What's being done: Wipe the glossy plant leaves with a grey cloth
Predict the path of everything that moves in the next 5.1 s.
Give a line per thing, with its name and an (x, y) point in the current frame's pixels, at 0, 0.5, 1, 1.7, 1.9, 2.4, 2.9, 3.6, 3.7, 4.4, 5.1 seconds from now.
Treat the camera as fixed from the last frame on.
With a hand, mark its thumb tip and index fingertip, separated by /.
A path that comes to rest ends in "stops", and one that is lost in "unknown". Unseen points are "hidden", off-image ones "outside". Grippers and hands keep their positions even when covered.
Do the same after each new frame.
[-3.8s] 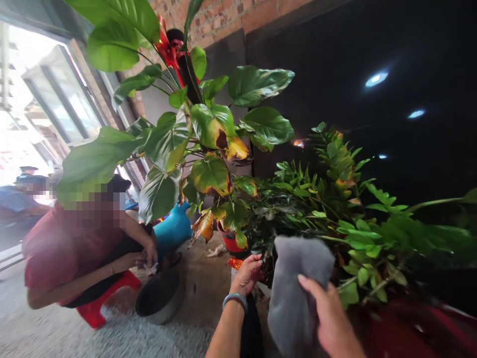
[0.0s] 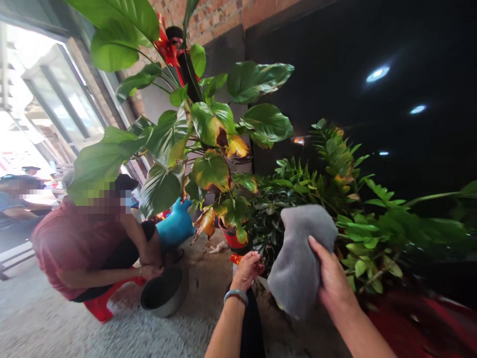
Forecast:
grey cloth: (300, 259) (299, 251) (296, 286) (296, 263) (292, 268) (273, 289) (277, 287) (289, 310) (299, 275) (300, 300) (286, 302)
right hand: (302, 239)/(301, 240) (299, 239)/(298, 239) (299, 253)/(296, 254) (293, 247)/(295, 253) unknown

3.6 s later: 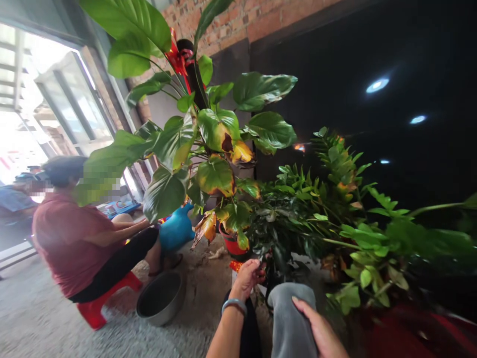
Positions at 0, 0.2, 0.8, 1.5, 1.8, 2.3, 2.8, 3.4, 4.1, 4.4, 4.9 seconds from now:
grey cloth: (292, 321) (302, 285) (303, 311) (289, 313) (283, 311) (272, 308) (287, 298) (313, 290) (312, 270) (326, 305) (317, 312)
left hand: (263, 261)/(257, 265) (265, 259)/(258, 265) (276, 300)/(278, 291) (281, 317)/(285, 315) (279, 309)/(277, 307) (268, 312)/(266, 311) (279, 294)/(276, 283) (304, 284)/(309, 284) (312, 251)/(306, 242) (322, 303)/(316, 294) (313, 316)/(309, 303)
right hand: (292, 287)/(292, 292) (306, 258)/(305, 258) (298, 314)/(302, 320) (290, 353)/(287, 329) (398, 308)/(400, 313) (357, 243)/(372, 253) (338, 254)/(346, 260) (336, 260)/(339, 261) (346, 263)/(350, 265) (338, 262)/(345, 266) (339, 262)/(346, 264)

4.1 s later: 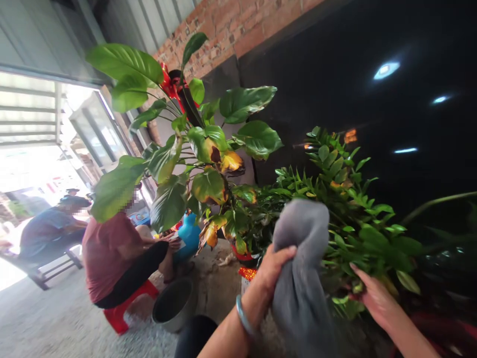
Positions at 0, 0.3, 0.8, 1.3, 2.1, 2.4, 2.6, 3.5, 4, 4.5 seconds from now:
grey cloth: (302, 273) (322, 310) (310, 317) (263, 303) (241, 288) (271, 297) (285, 296) (289, 317) (282, 308) (280, 275)
left hand: (299, 254)/(298, 245) (316, 307)/(313, 299) (304, 320)/(305, 307) (271, 301)/(271, 298) (237, 262)/(239, 260) (270, 285)/(271, 285) (275, 291)/(279, 277) (293, 303)/(293, 294) (290, 292)/(288, 285) (285, 270)/(282, 264)

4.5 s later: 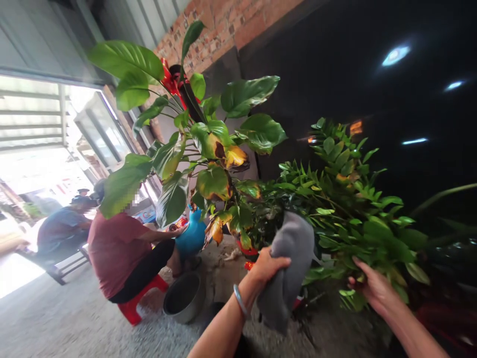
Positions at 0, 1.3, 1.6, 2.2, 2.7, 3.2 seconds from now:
grey cloth: (286, 268) (274, 307) (262, 260) (270, 277) (278, 267) (289, 239)
left hand: (291, 263)/(288, 258) (270, 286)/(272, 281) (256, 241)/(258, 243) (264, 257)/(268, 257) (279, 255)/(277, 253) (293, 232)/(290, 228)

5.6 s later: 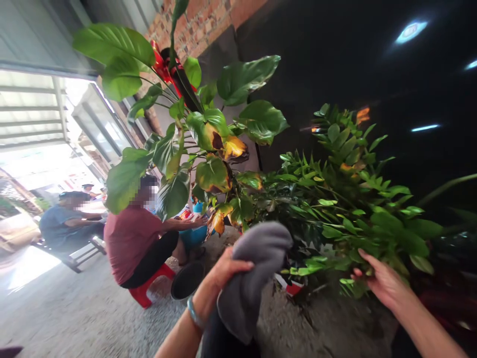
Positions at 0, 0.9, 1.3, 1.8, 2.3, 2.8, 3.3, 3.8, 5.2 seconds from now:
grey cloth: hidden (276, 251) (292, 228) (295, 218) (298, 219) (299, 260) (308, 280) (305, 294) (265, 286)

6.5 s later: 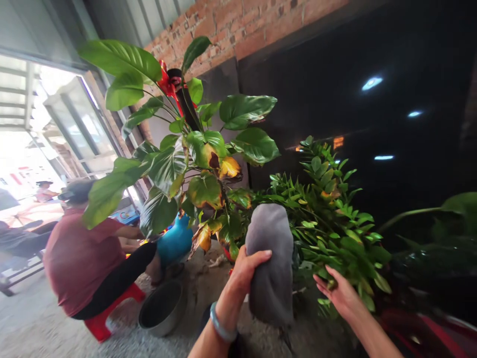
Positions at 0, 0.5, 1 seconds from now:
grey cloth: (270, 263) (279, 266) (287, 299)
left hand: (270, 251)/(262, 241) (278, 252)/(274, 245) (284, 297)/(281, 287)
right hand: (322, 268)/(328, 265) (332, 278)/(336, 281) (338, 298)/(339, 303)

